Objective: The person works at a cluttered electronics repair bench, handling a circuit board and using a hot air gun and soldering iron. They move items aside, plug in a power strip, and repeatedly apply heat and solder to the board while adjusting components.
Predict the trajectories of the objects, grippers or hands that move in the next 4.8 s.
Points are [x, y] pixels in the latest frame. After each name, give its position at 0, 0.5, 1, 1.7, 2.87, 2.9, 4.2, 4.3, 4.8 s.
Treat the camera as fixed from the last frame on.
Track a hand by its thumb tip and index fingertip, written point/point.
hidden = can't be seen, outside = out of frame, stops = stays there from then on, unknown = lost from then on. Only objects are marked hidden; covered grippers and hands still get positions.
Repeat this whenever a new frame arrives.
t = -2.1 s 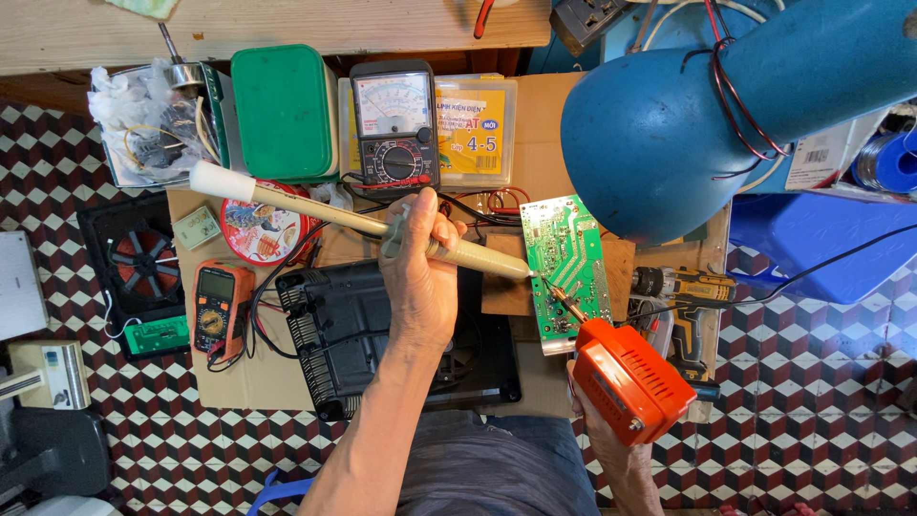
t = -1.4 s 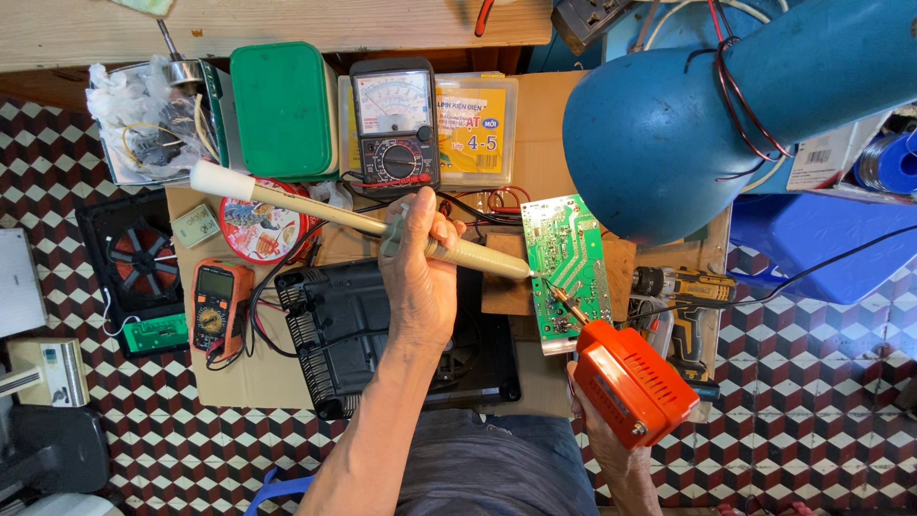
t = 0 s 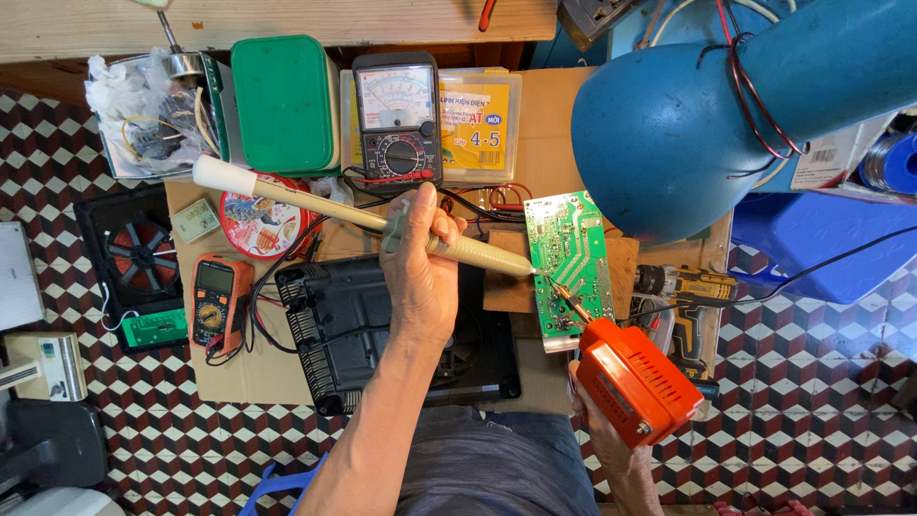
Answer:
beige desoldering pump with white cap: [367, 221] [367, 220] [367, 220] [368, 219] [365, 218] [365, 218] [378, 214] [382, 209] [418, 182]
left hand: [424, 195]/[425, 208] [422, 195]/[423, 205] [423, 195]/[423, 206] [424, 195]/[424, 206] [423, 194]/[427, 203] [423, 194]/[427, 204] [439, 194]/[437, 204] [447, 191]/[446, 199] [488, 178]/[480, 190]
right hand: [578, 376]/[581, 367] [582, 377]/[592, 361] [582, 377]/[597, 356] [616, 376]/[600, 358] [582, 376]/[599, 351] [582, 376]/[599, 351] [583, 376]/[599, 351] [582, 376]/[598, 351] [590, 378]/[596, 360]

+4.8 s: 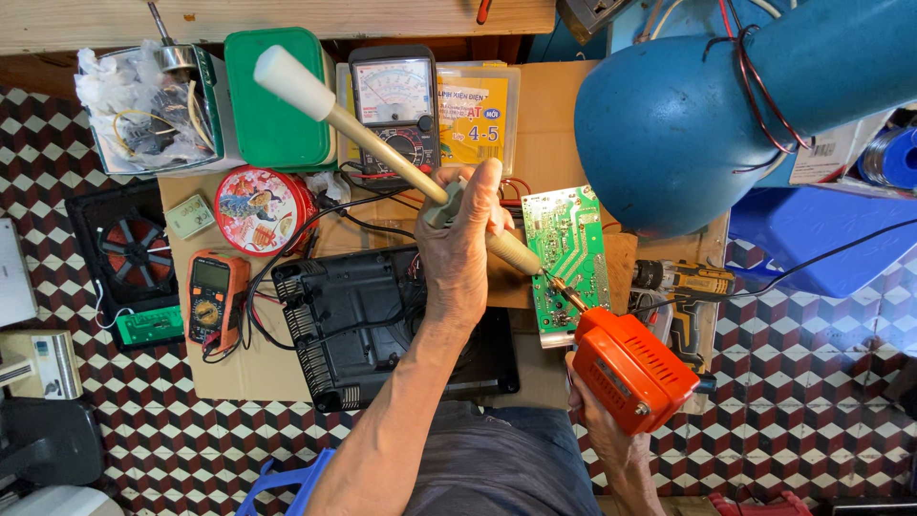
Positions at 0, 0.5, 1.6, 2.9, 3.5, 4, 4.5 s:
beige desoldering pump with white cap: [413, 175] [323, 192] [528, 442] [379, 186] [397, 186] stops
orange-red soldering gun: [629, 365] [661, 390] [753, 428] [633, 378] [634, 372] stops
left hand: [484, 171]/[476, 183] [377, 171]/[390, 186] [564, 462]/[580, 445] [465, 181]/[455, 167] [488, 177]/[473, 176] stops
right hand: [587, 372]/[593, 354] [591, 381]/[594, 375] [662, 411]/[651, 383] [586, 379]/[589, 375] [590, 370]/[594, 365] [590, 363]/[596, 358] [588, 375]/[595, 368]

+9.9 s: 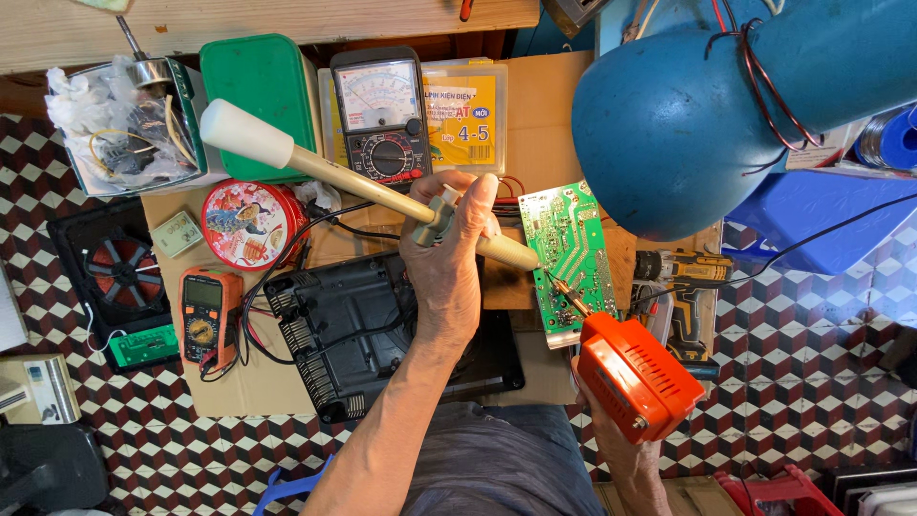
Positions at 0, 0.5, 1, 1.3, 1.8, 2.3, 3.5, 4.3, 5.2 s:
beige desoldering pump with white cap: [394, 199] [391, 201] [393, 199] [395, 199] [402, 194] [404, 189] [504, 446] [442, 319] [408, 213]
orange-red soldering gun: [635, 371] [633, 371] [633, 370] [634, 370] [633, 369] [637, 370] [697, 422] [726, 406] [636, 381]
left hand: [483, 192]/[470, 186] [479, 192]/[466, 186] [483, 192]/[470, 186] [484, 191]/[471, 185] [490, 191]/[480, 186] [484, 184]/[467, 186] [559, 480]/[581, 435] [470, 347]/[444, 330] [510, 204]/[484, 197]
right hand: [598, 361]/[614, 344] [599, 361]/[617, 343] [600, 361]/[618, 342] [600, 360]/[618, 341] [600, 361]/[619, 340] [600, 366]/[621, 344] [624, 425]/[624, 394] [651, 392]/[669, 367] [583, 378]/[592, 358]

